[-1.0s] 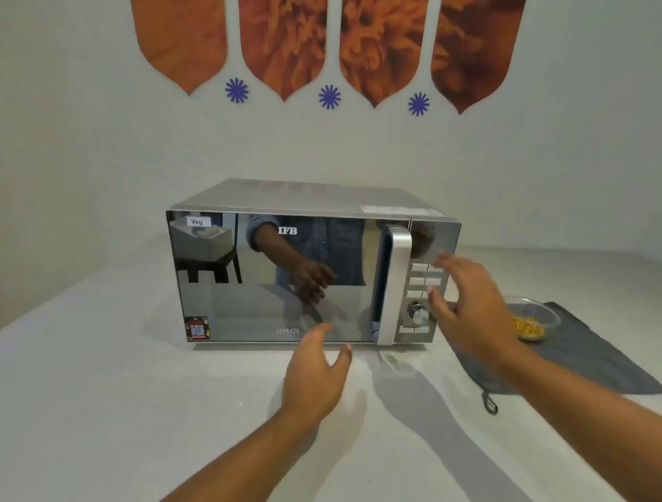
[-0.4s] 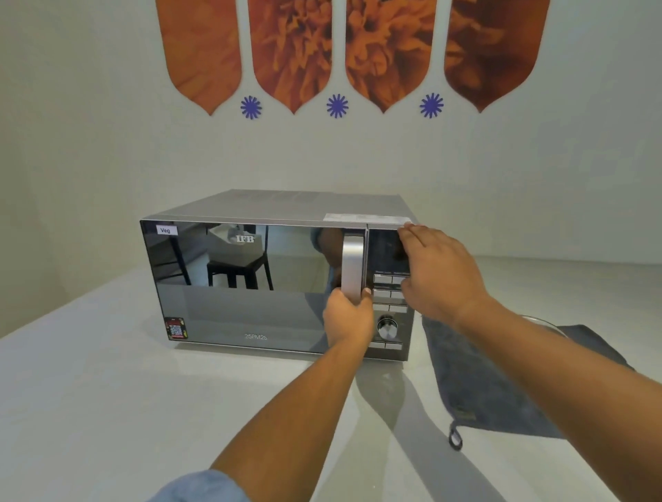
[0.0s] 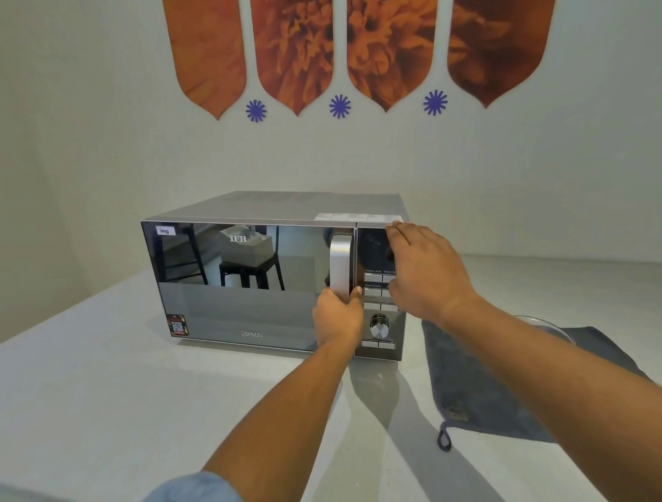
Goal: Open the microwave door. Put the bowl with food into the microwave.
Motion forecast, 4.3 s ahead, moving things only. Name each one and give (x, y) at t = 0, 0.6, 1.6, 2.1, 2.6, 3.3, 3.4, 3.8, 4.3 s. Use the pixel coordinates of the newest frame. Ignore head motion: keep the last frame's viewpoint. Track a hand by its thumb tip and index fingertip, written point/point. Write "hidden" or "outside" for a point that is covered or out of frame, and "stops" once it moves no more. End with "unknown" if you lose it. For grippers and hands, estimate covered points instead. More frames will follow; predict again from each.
mirrored microwave door: (250, 286) (242, 303) (109, 362) (132, 362) stops
glass bowl with yellow food: (544, 327) (544, 327) (544, 327) (544, 327) (544, 327) (492, 377) (453, 390) (271, 350) (259, 285)
left hand: (356, 286)/(343, 295) (345, 314)/(329, 333) outside/(72, 456) (342, 445)/(332, 408) (346, 447)/(342, 416) (349, 446)/(341, 413) (343, 446)/(335, 410) (323, 446)/(310, 399) (299, 434)/(283, 396)
right hand: (397, 277)/(391, 229) (396, 281)/(393, 230) (377, 302)/(387, 243) (374, 456)/(373, 414) (504, 350)/(534, 321) (494, 394)/(514, 403) (461, 421)/(484, 424) (300, 378)/(326, 365) (264, 289)/(280, 288)

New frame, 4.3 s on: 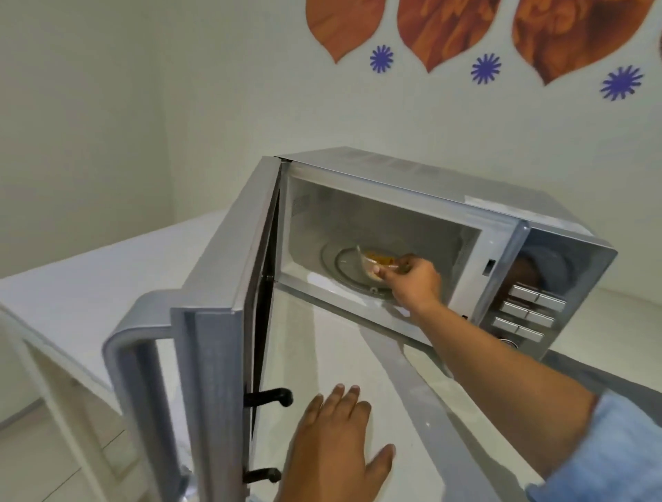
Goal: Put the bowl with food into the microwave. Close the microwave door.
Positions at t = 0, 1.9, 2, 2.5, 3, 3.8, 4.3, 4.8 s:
mirrored microwave door: (243, 316) (243, 316) (249, 312) (296, 296) (348, 273) (358, 258) stops
glass bowl with yellow food: (381, 264) (277, 246) (277, 246) hidden hidden hidden hidden hidden
left hand: (395, 446)/(372, 389) (104, 245)/(171, 223) (132, 232)/(166, 199) (291, 231)/(304, 211) (407, 235)/(405, 205) (421, 223)/(414, 202) (424, 219)/(418, 200) (414, 292)/(412, 227)
right hand: (371, 265)/(388, 268) (396, 455)/(411, 420) (397, 452)/(411, 416) (583, 241)/(581, 235) (589, 205)/(582, 252) (515, 224)/(548, 223) (518, 221)/(546, 233) (521, 246)/(546, 229)

